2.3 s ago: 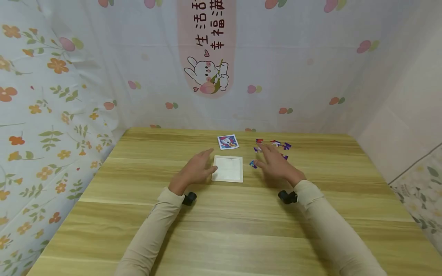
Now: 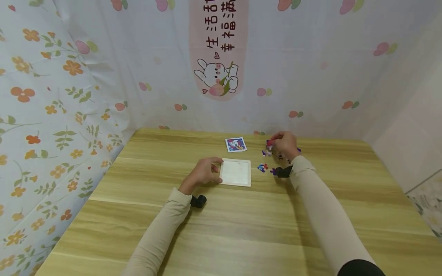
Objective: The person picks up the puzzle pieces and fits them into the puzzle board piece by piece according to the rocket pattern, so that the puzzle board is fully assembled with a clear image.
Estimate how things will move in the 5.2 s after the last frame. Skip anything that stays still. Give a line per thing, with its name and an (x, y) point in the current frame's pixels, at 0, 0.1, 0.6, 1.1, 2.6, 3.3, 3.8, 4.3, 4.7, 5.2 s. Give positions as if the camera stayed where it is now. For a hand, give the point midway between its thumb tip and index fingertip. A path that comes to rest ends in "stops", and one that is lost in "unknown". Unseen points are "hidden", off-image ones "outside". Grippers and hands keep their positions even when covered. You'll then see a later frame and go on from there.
red and pink puzzle piece: (270, 143) (269, 146) (262, 156) (252, 160) (227, 164) stops
right hand: (274, 142) (273, 144) (266, 153) (256, 157) (232, 162) (232, 162) (234, 162) (253, 154) (273, 149) (288, 147)

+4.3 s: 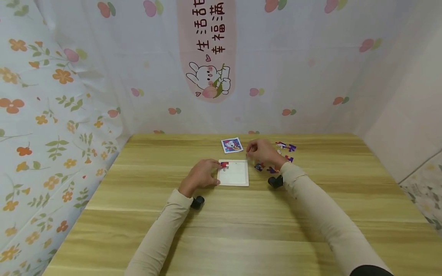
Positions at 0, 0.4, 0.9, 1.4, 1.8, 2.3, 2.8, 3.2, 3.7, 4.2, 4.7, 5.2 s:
white, red and purple puzzle piece: (281, 145) (281, 144) (280, 143) (280, 143) (280, 143) (278, 143) (275, 145) (268, 150) (258, 155) (246, 160) (235, 164) (232, 165)
right hand: (249, 154) (269, 148) (284, 145) (286, 146) (286, 145) (285, 142) (282, 143) (275, 146) (263, 151) (252, 156) (240, 160) (237, 161)

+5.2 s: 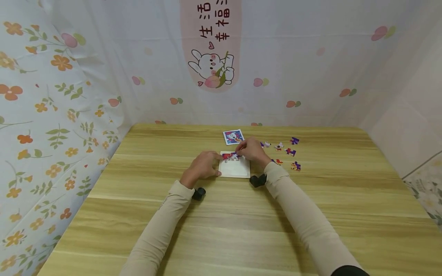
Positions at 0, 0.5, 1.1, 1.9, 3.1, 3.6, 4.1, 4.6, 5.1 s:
dark purple puzzle piece: (294, 141) (294, 141) (294, 141) (294, 141) (294, 139) (295, 139) (292, 142) (280, 144) (266, 146)
right hand: (239, 153) (239, 153) (238, 153) (259, 141) (297, 140) (298, 141) (298, 139) (286, 140) (272, 143)

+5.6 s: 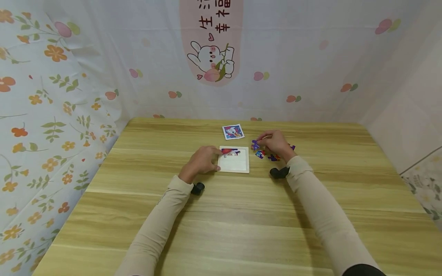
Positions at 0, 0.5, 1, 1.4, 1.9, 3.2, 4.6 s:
dark purple puzzle piece: (256, 145) (248, 149) (242, 152) stops
right hand: (260, 142) (252, 145) (246, 147) (244, 148) (246, 149) (247, 152) (256, 144)

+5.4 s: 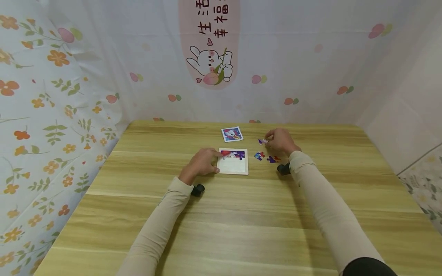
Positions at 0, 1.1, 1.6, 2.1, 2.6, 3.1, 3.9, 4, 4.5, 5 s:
pale lilac and purple puzzle piece: (263, 141) (259, 145) (252, 147) (241, 151) (228, 158) (224, 160) stops
right hand: (268, 142) (265, 143) (257, 144) (246, 149) (233, 156) (229, 158) (231, 158) (231, 158) (228, 162) (229, 162)

